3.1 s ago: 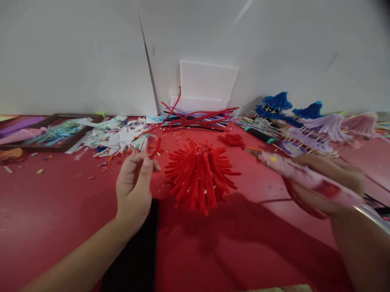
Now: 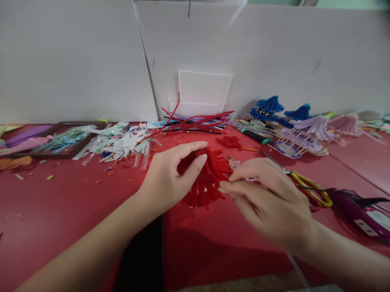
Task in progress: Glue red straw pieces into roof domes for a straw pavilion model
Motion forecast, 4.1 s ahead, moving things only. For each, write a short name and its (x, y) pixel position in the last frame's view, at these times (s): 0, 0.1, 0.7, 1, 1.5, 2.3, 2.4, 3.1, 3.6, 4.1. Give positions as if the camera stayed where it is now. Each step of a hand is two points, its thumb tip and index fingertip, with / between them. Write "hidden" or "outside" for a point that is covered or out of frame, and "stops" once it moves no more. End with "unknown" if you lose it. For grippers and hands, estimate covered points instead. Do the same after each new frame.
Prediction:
pink hot glue gun: (238, 167) (238, 167) (238, 167) (238, 167) (238, 167) (238, 167) (238, 167) (245, 175) stops
red straw roof dome: (206, 178) (206, 178) (206, 177) (207, 178) (208, 178) (203, 175) (202, 176) (201, 176) (197, 174) (197, 174)
left hand: (204, 157)/(206, 146) (204, 157)/(206, 146) (204, 156)/(207, 147) (213, 165)/(207, 143) (211, 166)/(208, 147) (205, 159)/(209, 146) (202, 158)/(210, 146) (203, 163)/(206, 140) (186, 134)/(184, 141) (177, 132)/(179, 123)
right hand: (229, 183)/(225, 191) (228, 188)/(225, 196) (220, 189)/(220, 197) (226, 190)/(222, 195) (224, 192)/(221, 195) (235, 192)/(234, 190) (233, 193)/(232, 188) (254, 179)/(241, 168) (255, 179)/(247, 172) (255, 180)/(246, 170)

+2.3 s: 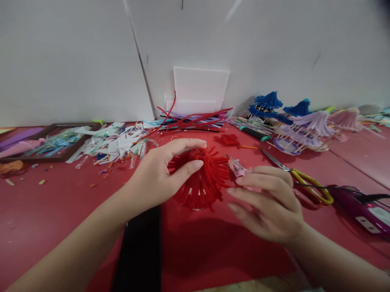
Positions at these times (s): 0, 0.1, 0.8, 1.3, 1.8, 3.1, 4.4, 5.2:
pink hot glue gun: (238, 170) (238, 170) (245, 174) (245, 175) (244, 174) (243, 173) (276, 203) (259, 211)
red straw roof dome: (200, 178) (199, 178) (198, 178) (193, 178) (193, 178) (195, 180) (189, 178) (187, 177)
left hand: (202, 161)/(206, 146) (199, 159)/(207, 146) (200, 165)/(202, 140) (180, 134)/(178, 142) (171, 132)/(173, 122) (205, 171)/(194, 142) (191, 165)/(195, 139) (190, 165)/(197, 138)
right hand: (234, 194)/(233, 192) (233, 195)/(231, 190) (254, 178)/(240, 166) (254, 178)/(246, 170) (255, 179)/(246, 168) (254, 174)/(251, 174) (262, 206)/(252, 195) (256, 200)/(253, 199)

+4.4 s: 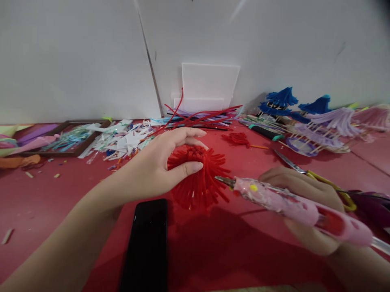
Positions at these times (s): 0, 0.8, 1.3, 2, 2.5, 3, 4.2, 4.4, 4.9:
pink hot glue gun: (296, 207) (274, 215) (279, 217) (276, 216) (279, 219) (326, 210) (258, 184) stops
short red straw piece: hidden hidden hidden hidden hidden hidden (212, 141) (217, 143) (232, 135)
left hand: (200, 163)/(204, 136) (199, 163)/(206, 135) (200, 163)/(208, 138) (200, 163)/(209, 138) (199, 161)/(210, 137) (196, 159)/(206, 136) (179, 123)/(184, 124) (182, 126)/(186, 126) (209, 154)/(207, 134)
right hand: (276, 209)/(264, 196) (269, 202)/(266, 201) (276, 206)/(271, 207) (272, 203)/(262, 197) (276, 206)/(268, 202) (301, 195)/(284, 181) (214, 142)/(216, 142) (221, 139)/(220, 141) (231, 136)/(235, 117)

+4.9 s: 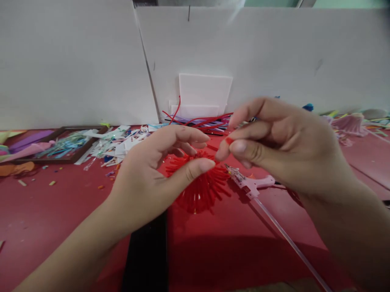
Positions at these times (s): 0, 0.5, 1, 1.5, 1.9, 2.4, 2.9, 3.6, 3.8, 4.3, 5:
short red straw piece: (227, 143) (231, 158) (238, 179) (232, 198) (227, 172) (221, 179) (211, 181) (209, 184) (209, 184) (209, 184) hidden
left hand: (207, 160)/(206, 142) (203, 162)/(211, 166) (205, 172)/(209, 169) (197, 182)/(207, 193) (196, 165)/(198, 174) (184, 149)/(187, 149) (200, 171)/(202, 150) (202, 173)/(200, 148) (203, 176)/(201, 150) (203, 176)/(201, 150) (198, 165)/(199, 148)
right hand: (226, 144)/(229, 128) (217, 175)/(212, 157) (220, 193)/(223, 192) (250, 217)/(237, 211) (243, 181)/(259, 183) (238, 182)/(244, 184) (226, 197)/(228, 206) (222, 200)/(224, 209) (223, 197)/(222, 206) (219, 208)/(220, 202) (235, 152)/(229, 153)

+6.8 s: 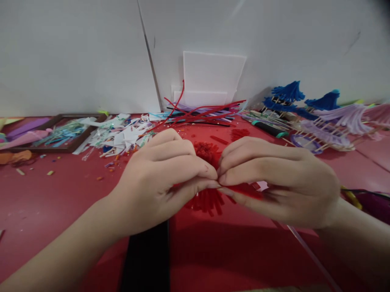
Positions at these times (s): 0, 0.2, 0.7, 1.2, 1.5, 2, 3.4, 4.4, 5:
short red straw piece: (238, 189) (240, 195) (242, 180) (226, 189) (227, 184) (227, 190) (218, 180) (216, 185) hidden
left hand: (213, 178)/(214, 184) (206, 175)/(212, 190) (195, 160)/(202, 177) (158, 125)/(162, 126) (161, 132)/(164, 132) (162, 130)/(157, 143) (206, 165)/(206, 145) (209, 165)/(210, 143) (208, 163)/(209, 137)
right hand: (226, 187)/(224, 197) (231, 193)/(235, 208) (275, 172)/(269, 181) (258, 201)/(245, 205) (252, 188)/(248, 201) (249, 195)/(250, 211) (233, 200)/(231, 209) (232, 212)/(227, 206) (257, 162)/(246, 158)

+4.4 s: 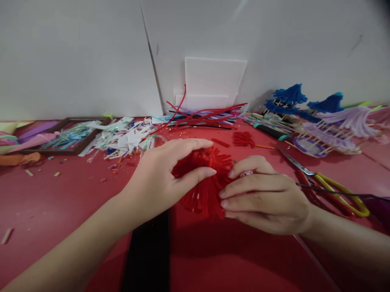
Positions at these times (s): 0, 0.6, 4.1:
pink hot glue gun: (246, 174) (246, 174) (305, 234)
red straw roof dome: (204, 180) (203, 179) (204, 190)
left hand: (210, 168)/(210, 146) (208, 166)/(210, 141) (206, 181)/(213, 149)
right hand: (232, 215)/(227, 209) (257, 166)/(246, 162) (298, 210)/(280, 205)

